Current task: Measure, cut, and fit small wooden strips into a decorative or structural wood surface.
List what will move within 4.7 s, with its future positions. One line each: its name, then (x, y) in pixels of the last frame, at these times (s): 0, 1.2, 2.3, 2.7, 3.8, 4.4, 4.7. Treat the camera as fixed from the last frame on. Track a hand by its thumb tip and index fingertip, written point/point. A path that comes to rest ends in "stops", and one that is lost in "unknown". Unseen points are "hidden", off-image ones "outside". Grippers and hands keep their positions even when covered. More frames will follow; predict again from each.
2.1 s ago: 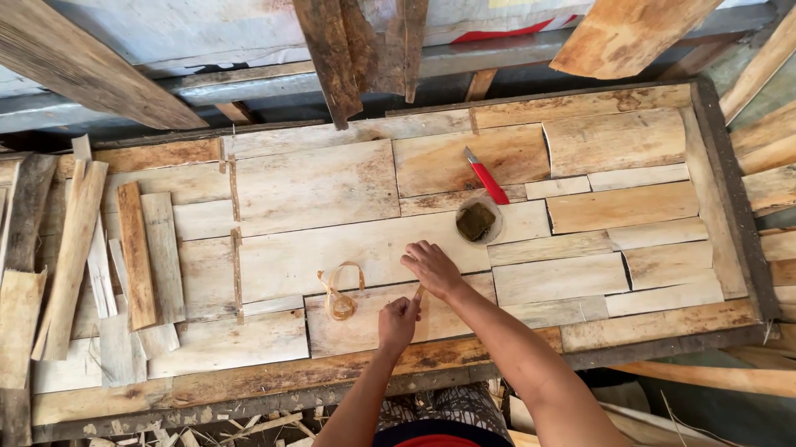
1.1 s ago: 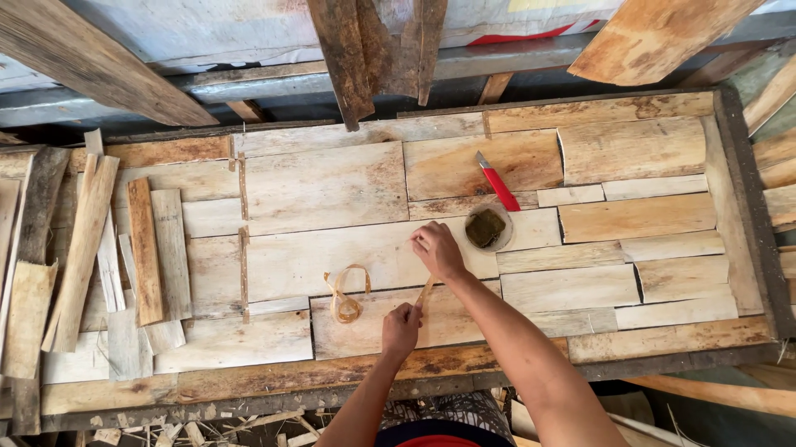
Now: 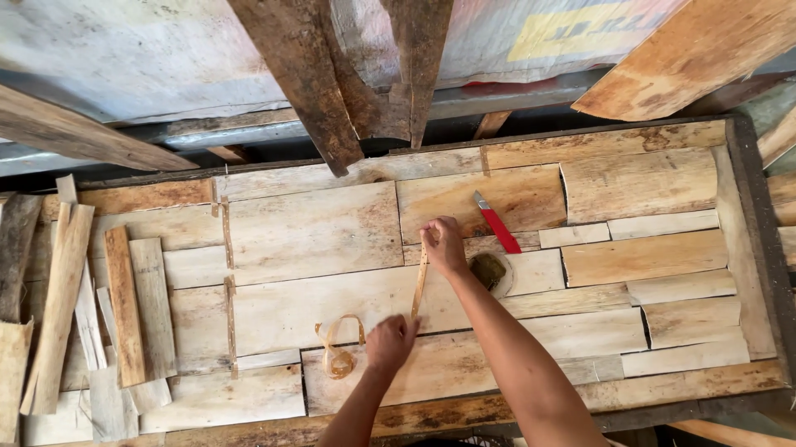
long brown paper tape strip: (419, 284) (440, 261) (410, 239) (411, 235) (408, 230) (410, 224) (411, 225)
left hand: (417, 319)/(404, 338) (407, 229)/(402, 205) (402, 229)/(402, 201) (404, 226)/(401, 200) (404, 229)/(393, 201) stops
right hand: (422, 231)/(426, 228) (463, 213)/(465, 213) (414, 192)/(416, 190) (414, 193)/(420, 184) (406, 182)/(408, 183) (404, 177)/(416, 173) (405, 178)/(418, 176)

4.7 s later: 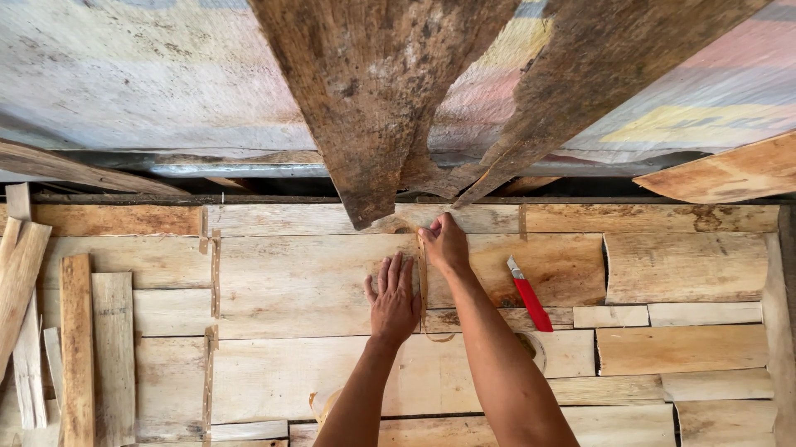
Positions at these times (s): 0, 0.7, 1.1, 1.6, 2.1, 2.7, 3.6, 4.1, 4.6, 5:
right hand: (420, 229)/(435, 229) (420, 227)/(434, 228) (417, 226)/(434, 228) (415, 225)/(435, 230) (422, 230)/(439, 240) (416, 233)/(441, 239) (422, 245)/(436, 237) (420, 235)/(438, 240) (417, 229)/(440, 236) (421, 249)/(436, 243)

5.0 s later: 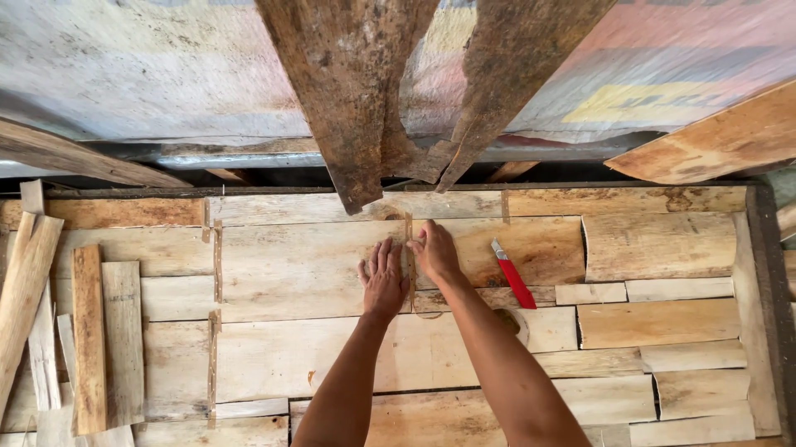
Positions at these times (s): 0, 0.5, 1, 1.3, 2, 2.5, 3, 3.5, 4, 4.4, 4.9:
left hand: (406, 279)/(397, 244) (406, 278)/(395, 246) (402, 295)/(393, 289) (416, 310)/(405, 313) (412, 314)/(408, 313) (410, 315)/(407, 313) (410, 315)/(408, 315) stops
right hand: (409, 241)/(423, 234) (410, 247)/(424, 245) (411, 248)/(424, 245) (411, 249)/(423, 247) (405, 247)/(425, 248) (412, 247)/(422, 249) (404, 269)/(424, 257) (406, 283)/(422, 270) (408, 293)/(422, 272) (407, 279)/(420, 266) (410, 264)/(424, 254)

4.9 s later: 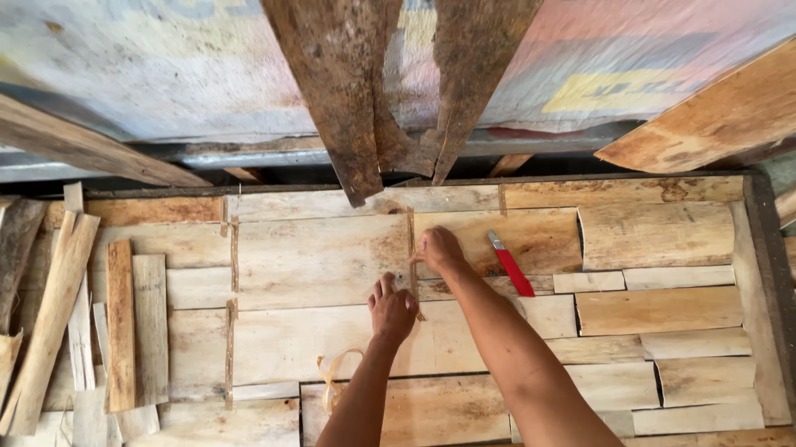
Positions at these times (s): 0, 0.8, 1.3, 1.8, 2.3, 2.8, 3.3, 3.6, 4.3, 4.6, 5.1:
short brown paper tape piece: hidden hidden hidden hidden hidden hidden hidden (381, 307) (402, 292) (411, 286) (425, 276)
left hand: (411, 302)/(410, 302) (414, 302)/(413, 302) (415, 311)/(412, 310) (422, 315)/(414, 320) (419, 312)/(412, 318) (423, 313)/(417, 316) (388, 307)/(388, 286) (411, 326)/(410, 306) (402, 307)/(407, 283) (399, 301)/(414, 277) (400, 302)/(414, 282)
right hand: (416, 259)/(429, 249) (413, 249)/(430, 243) (423, 286)/(434, 287) (423, 294)/(428, 291) (415, 302)/(428, 293) (415, 300)/(425, 289) (421, 308)/(430, 295) (443, 321)/(451, 309) (465, 322)/(475, 306) (426, 317)/(428, 290) (433, 270)/(435, 251)

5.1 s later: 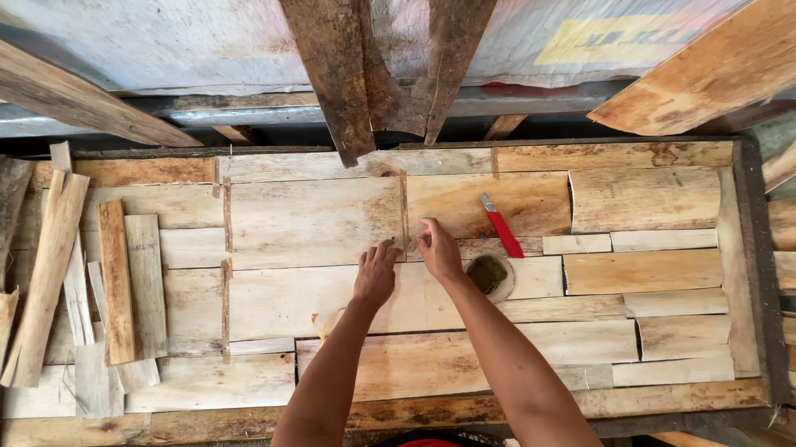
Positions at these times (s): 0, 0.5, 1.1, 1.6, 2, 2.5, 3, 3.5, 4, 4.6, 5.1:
small clear cup with dark sponge: (489, 277) (489, 277) (489, 277) (489, 277) (487, 274) (469, 273) (490, 281) stops
right hand: (420, 239)/(422, 219) (420, 231)/(424, 215) (422, 247)/(412, 228) (427, 262)/(409, 235) (450, 283)/(472, 269) (441, 274)/(462, 259) (420, 267)/(412, 235) (424, 260)/(426, 224) (459, 280)/(482, 266) (424, 259)/(423, 228) (436, 267)/(449, 240)

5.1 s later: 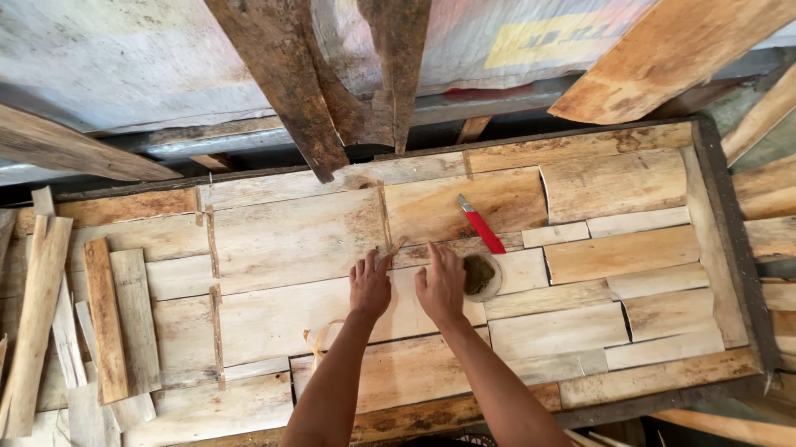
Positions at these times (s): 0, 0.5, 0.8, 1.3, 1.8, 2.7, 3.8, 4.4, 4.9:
short brown paper tape piece: (396, 247) (398, 246) (398, 249) (399, 246) (397, 251) (397, 251) (397, 265) stops
right hand: (423, 269)/(432, 242) (428, 280)/(431, 253) (411, 271)/(395, 245) (419, 260)/(409, 225) (419, 245)/(422, 224) (397, 247)/(415, 236) (396, 270)/(411, 236) (399, 278)/(412, 241) (402, 247)/(420, 240)

